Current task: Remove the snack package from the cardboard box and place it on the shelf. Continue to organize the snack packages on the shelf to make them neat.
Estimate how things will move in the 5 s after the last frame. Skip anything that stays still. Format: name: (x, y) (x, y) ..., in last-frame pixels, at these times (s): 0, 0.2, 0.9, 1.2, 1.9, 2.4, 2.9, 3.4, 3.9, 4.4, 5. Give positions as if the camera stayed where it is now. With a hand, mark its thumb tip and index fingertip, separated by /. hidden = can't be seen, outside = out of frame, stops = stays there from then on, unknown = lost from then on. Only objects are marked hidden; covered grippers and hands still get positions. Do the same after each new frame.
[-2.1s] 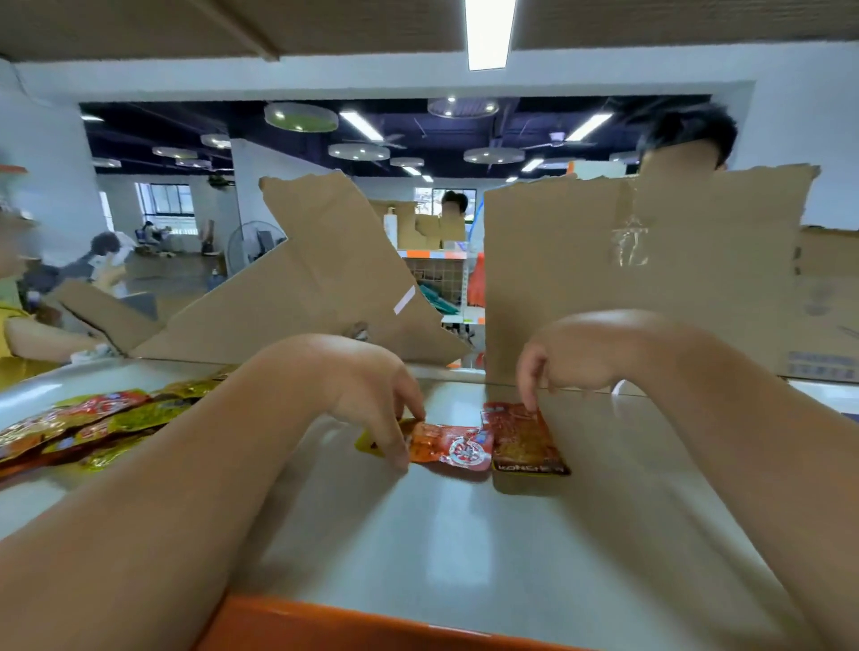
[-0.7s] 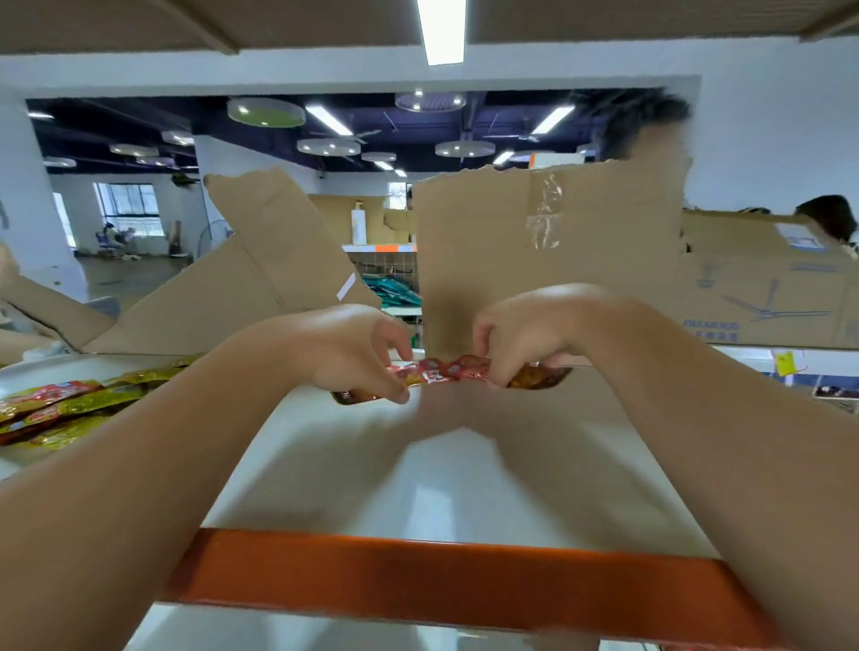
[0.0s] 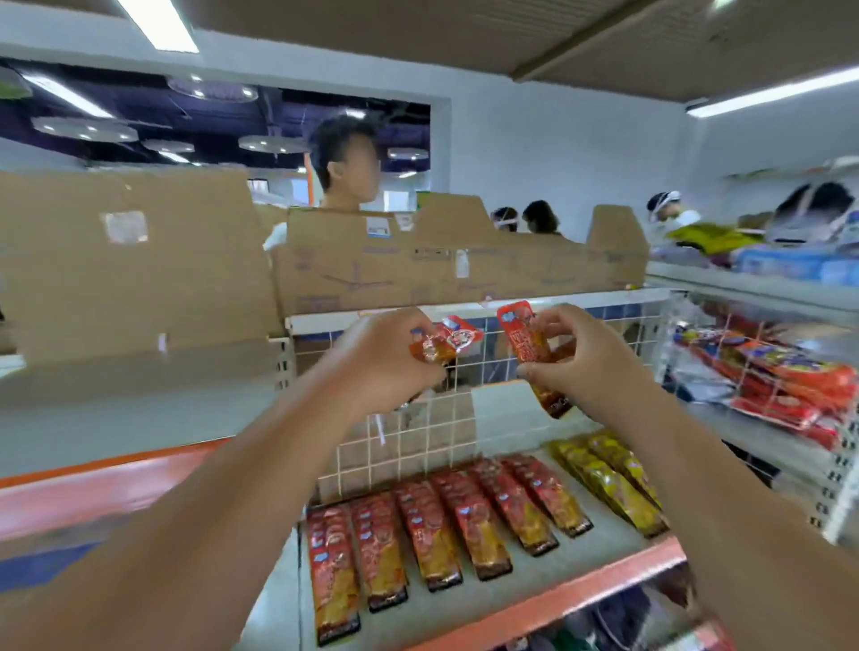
red snack packet: (438, 346) (497, 375) (408, 497) (407, 529) (403, 543) (403, 546) (393, 544) (389, 546) (394, 546) (413, 532) (413, 532)
red snack packet: (532, 352) (574, 387) (468, 480) (459, 481) (460, 485) (457, 503) (438, 540) (433, 543) (439, 541) (464, 526) hidden
left hand: (439, 370)/(440, 344) (494, 396)/(485, 362) (420, 515)/(388, 485) (424, 539)/(379, 534) (410, 553)/(367, 541) (414, 573)/(386, 553) (422, 577)/(402, 558) (424, 578)/(402, 560) (422, 577)/(402, 559) (418, 418)/(400, 395) (240, 305)/(221, 291)
right hand: (512, 370)/(528, 330) (555, 407)/(568, 367) (456, 498)/(461, 462) (446, 505)/(446, 474) (448, 510)/(446, 479) (443, 527)/(450, 494) (425, 561)/(446, 527) (423, 565)/(443, 529) (430, 540)/(446, 525) (432, 413)/(433, 398) (324, 290)/(329, 277)

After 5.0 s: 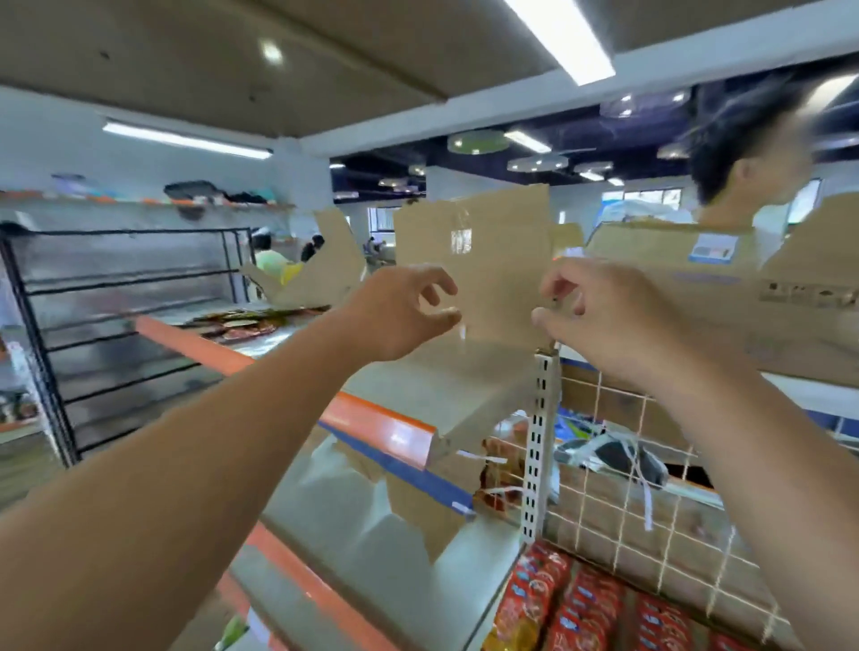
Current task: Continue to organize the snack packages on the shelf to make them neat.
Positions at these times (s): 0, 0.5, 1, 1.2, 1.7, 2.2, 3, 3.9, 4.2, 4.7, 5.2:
red snack packet: hidden hidden (317, 312) (317, 312) (327, 314) (316, 318) (338, 330) (350, 334) (356, 335) (374, 325) (377, 300)
left hand: (458, 313)/(454, 298) (278, 312)/(280, 311) (276, 292)/(283, 296) (299, 299)/(304, 303) (302, 318)/(309, 321) (300, 319)/(310, 320) (309, 308)/(316, 315) (306, 327)/(328, 305) (303, 314)/(320, 312) (306, 335)/(327, 322) (311, 323)/(313, 314)
right hand: (529, 314)/(538, 300) (352, 299)/(354, 297) (306, 316)/(316, 319) (319, 315)/(326, 319) (327, 325)/(333, 325) (318, 309)/(322, 316) (318, 333)/(334, 326) (323, 333)/(350, 325) (336, 332)/(359, 323) (357, 319)/(370, 315) (366, 302)/(364, 292)

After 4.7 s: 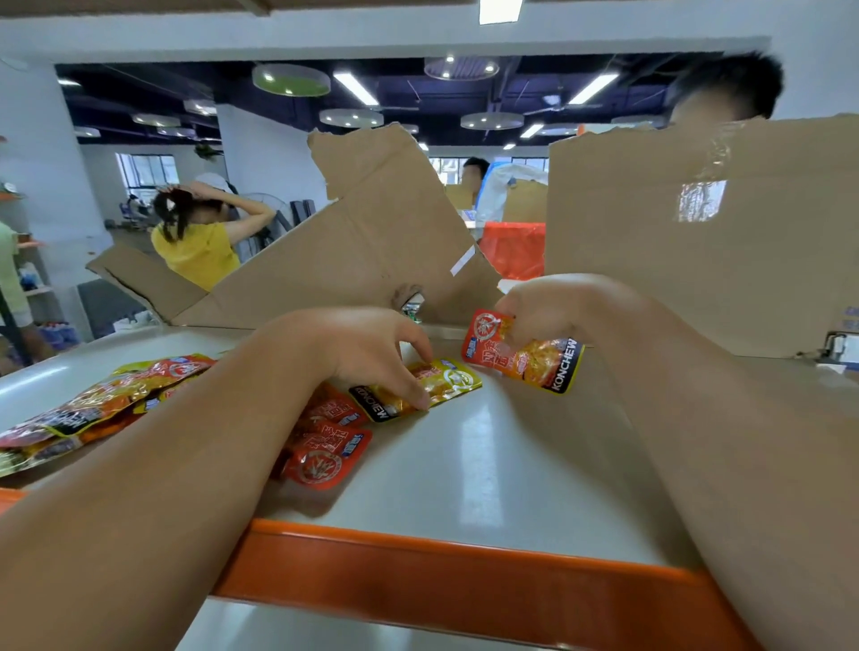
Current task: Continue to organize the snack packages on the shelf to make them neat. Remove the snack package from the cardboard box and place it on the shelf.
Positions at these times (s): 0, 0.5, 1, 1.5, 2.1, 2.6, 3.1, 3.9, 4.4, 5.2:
red snack packet: (522, 352) (574, 312) outside outside outside outside outside outside outside outside
yellow snack packet: (419, 389) (442, 357) outside outside outside outside outside outside outside outside
left hand: (432, 402)/(435, 362) (448, 376)/(437, 356) outside outside outside outside outside outside outside outside
right hand: (497, 347)/(501, 334) (557, 317)/(542, 299) outside outside outside outside outside outside outside outside

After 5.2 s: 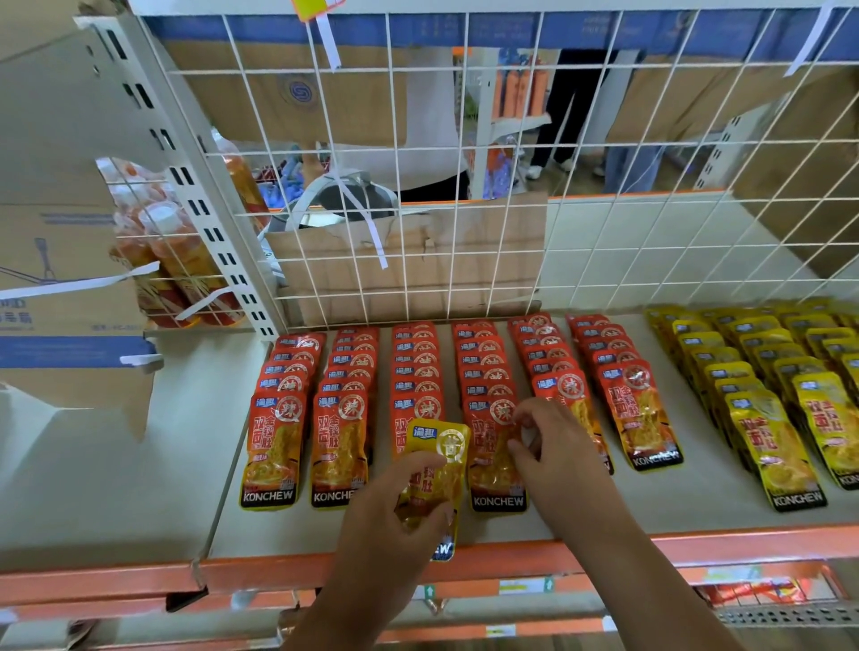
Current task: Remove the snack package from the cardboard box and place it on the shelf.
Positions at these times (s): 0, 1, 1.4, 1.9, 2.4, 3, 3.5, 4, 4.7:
yellow snack packet: (432, 485) (613, 443) (824, 453) outside outside outside outside outside hidden
left hand: (453, 507)/(451, 464) (599, 489)/(662, 430) (761, 497)/(751, 440) (739, 473)/(716, 452) (733, 475)/(705, 441) (741, 475)/(712, 442) (736, 474)/(703, 441) (746, 484)/(724, 443) unknown
right hand: (509, 439)/(509, 417) (588, 476)/(612, 416) (798, 465)/(831, 423) outside outside outside outside outside (554, 541)/(574, 378)

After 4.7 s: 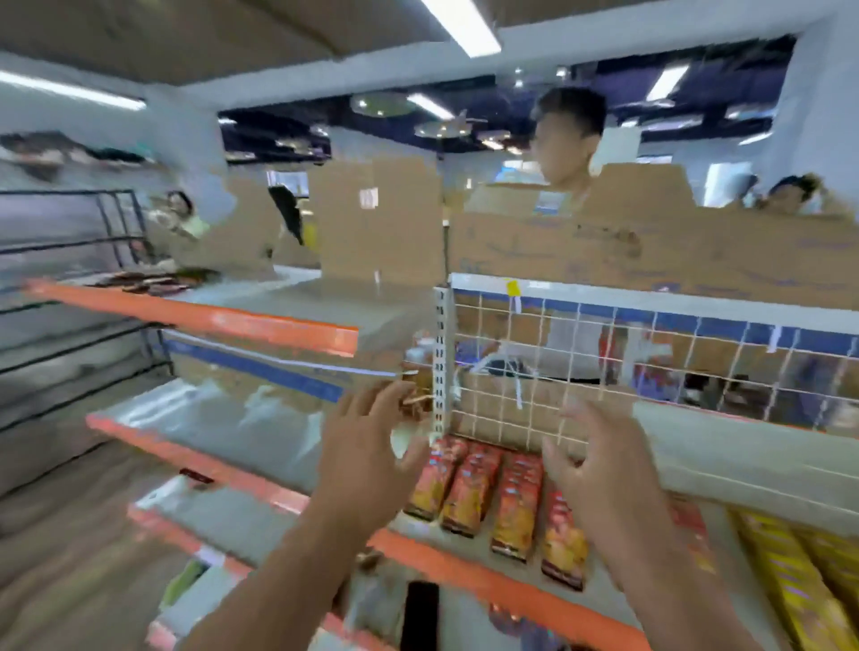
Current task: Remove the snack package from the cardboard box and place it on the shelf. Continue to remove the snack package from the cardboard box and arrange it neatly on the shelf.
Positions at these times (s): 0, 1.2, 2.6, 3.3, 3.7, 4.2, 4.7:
red snack packet: hidden hidden (184, 244) (217, 262) (218, 285) (225, 284) (235, 276)
red snack packet: hidden hidden (186, 281) (242, 266) (248, 289) (253, 289) (273, 284)
left hand: (420, 434)/(410, 392) (147, 258)/(152, 253) (188, 216)/(179, 217) (221, 237)/(213, 243) (226, 283)/(228, 280) (225, 289)/(245, 280) (246, 283)/(252, 271)
right hand: (541, 443)/(558, 409) (193, 229)/(198, 238) (214, 273)/(211, 272) (242, 246)/(230, 246) (228, 289)/(260, 283) (237, 285)/(261, 282) (254, 287)/(276, 279)

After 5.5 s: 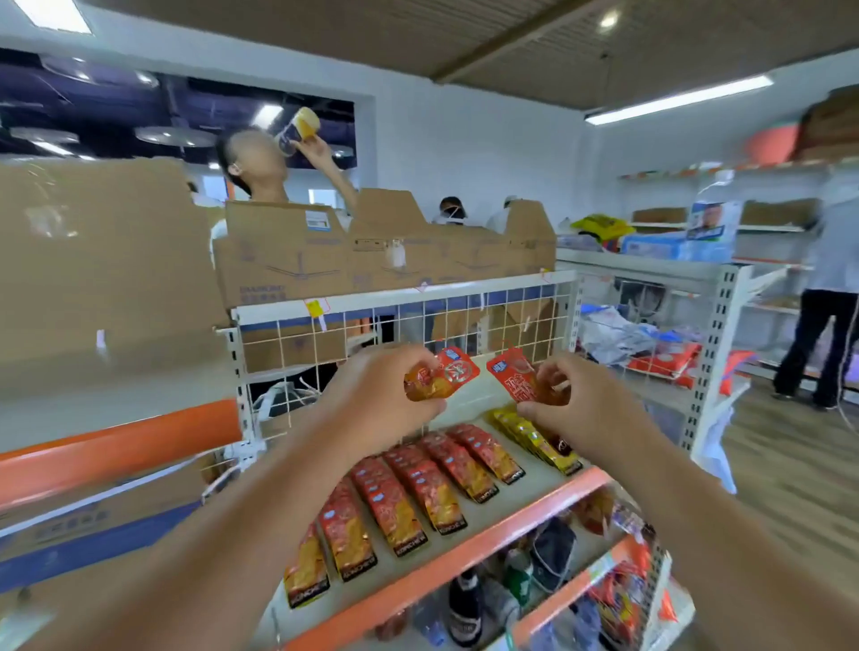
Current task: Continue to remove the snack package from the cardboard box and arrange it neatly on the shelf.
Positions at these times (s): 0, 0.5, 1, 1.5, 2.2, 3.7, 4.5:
red snack packet: (435, 378) (464, 435) (450, 471) (452, 491) stops
red snack packet: (526, 389) (529, 437) (487, 458) (476, 472) (474, 476) stops
left hand: (450, 401)/(441, 362) (473, 450)/(462, 425) (457, 484)/(445, 464) (461, 505)/(444, 483) (463, 507)/(444, 489) stops
right hand: (511, 406)/(537, 388) (518, 453)/(532, 437) (477, 475)/(488, 460) (468, 478)/(478, 460) (464, 482)/(476, 463) (467, 478)/(476, 465) (462, 478)/(475, 458)

